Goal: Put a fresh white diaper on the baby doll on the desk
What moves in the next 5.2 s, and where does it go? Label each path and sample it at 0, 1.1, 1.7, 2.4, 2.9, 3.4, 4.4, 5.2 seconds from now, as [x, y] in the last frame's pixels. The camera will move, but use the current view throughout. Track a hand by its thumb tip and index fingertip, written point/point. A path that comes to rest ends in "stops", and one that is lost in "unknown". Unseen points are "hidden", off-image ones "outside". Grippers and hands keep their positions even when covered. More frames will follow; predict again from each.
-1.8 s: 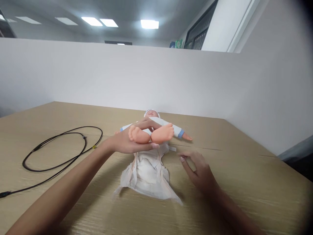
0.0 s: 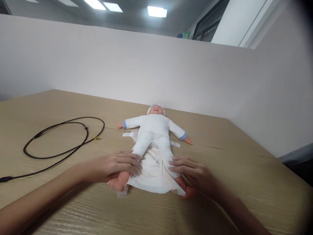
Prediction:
white diaper with orange waistband: [153, 168] [152, 191] [157, 169] [156, 153] [153, 155] [152, 156] [152, 168] [152, 171]
left hand: [126, 181]/[142, 173] [130, 217]/[138, 217] [147, 149]/[148, 153] [151, 129]/[148, 139] [150, 130]/[148, 138] [150, 132]/[137, 139] [176, 164]/[177, 149] [178, 162]/[181, 142]
right hand: [180, 171]/[171, 171] [191, 217]/[171, 213] [181, 163]/[176, 165] unknown

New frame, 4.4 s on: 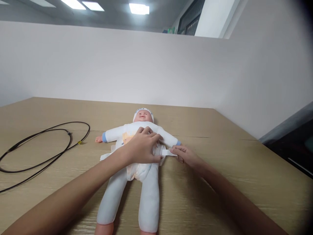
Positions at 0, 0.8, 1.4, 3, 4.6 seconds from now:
left hand: [161, 157]/[161, 143] [162, 155]/[165, 135] [158, 150]/[163, 138] [152, 140]/[161, 134] [110, 135]/[109, 147]
right hand: [167, 149]/[177, 157] [159, 139]/[163, 147] [158, 141]/[162, 149] [162, 151]/[151, 146] unknown

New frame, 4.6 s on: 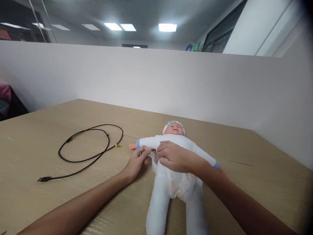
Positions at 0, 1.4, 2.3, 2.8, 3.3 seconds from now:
white diaper with orange waistband: [180, 180] [181, 175] [180, 176] [180, 173] [179, 174]
left hand: [153, 147]/[147, 157] [176, 146]/[167, 154] [180, 154]/[166, 152] [161, 149]/[160, 148] [166, 151]/[160, 158]

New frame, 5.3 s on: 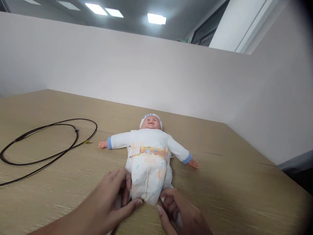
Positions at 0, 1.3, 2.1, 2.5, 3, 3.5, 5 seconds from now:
left hand: [139, 200]/[128, 197] [138, 196]/[135, 179] [141, 178]/[148, 169] [141, 175]/[145, 172] [141, 172]/[146, 166] [140, 162]/[144, 171] [137, 198]/[142, 182]

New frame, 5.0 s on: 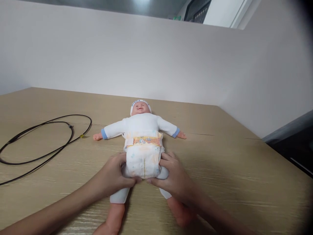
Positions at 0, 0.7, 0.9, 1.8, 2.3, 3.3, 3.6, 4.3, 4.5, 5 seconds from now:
left hand: [137, 178]/[141, 165] [137, 179]/[140, 162] [139, 179]/[140, 164] [142, 172]/[142, 167] [142, 160]/[135, 172] [138, 178]/[139, 169] [137, 178]/[139, 170] [132, 177]/[137, 171] [135, 178]/[138, 171] [140, 175]/[141, 170]
right hand: [148, 181]/[149, 173] [149, 181]/[150, 172] [147, 180]/[150, 173] [148, 169]/[147, 166] [147, 172]/[146, 165] [145, 182]/[146, 173] [146, 183]/[146, 170] [148, 180]/[146, 169] [148, 181]/[146, 168] [146, 177]/[145, 167]

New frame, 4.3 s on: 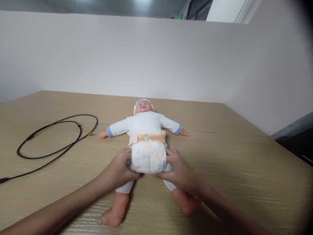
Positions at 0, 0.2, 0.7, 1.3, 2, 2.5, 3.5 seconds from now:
left hand: [137, 172]/[142, 166] [139, 172]/[143, 166] [144, 169]/[145, 165] [146, 167]/[144, 165] [139, 174]/[141, 165] [135, 171]/[139, 165] [137, 169]/[144, 157]
right hand: [152, 174]/[150, 164] [152, 175]/[150, 163] [150, 172]/[149, 162] [151, 166]/[150, 163] [149, 174]/[149, 164] [157, 170]/[153, 167] [155, 174]/[152, 154]

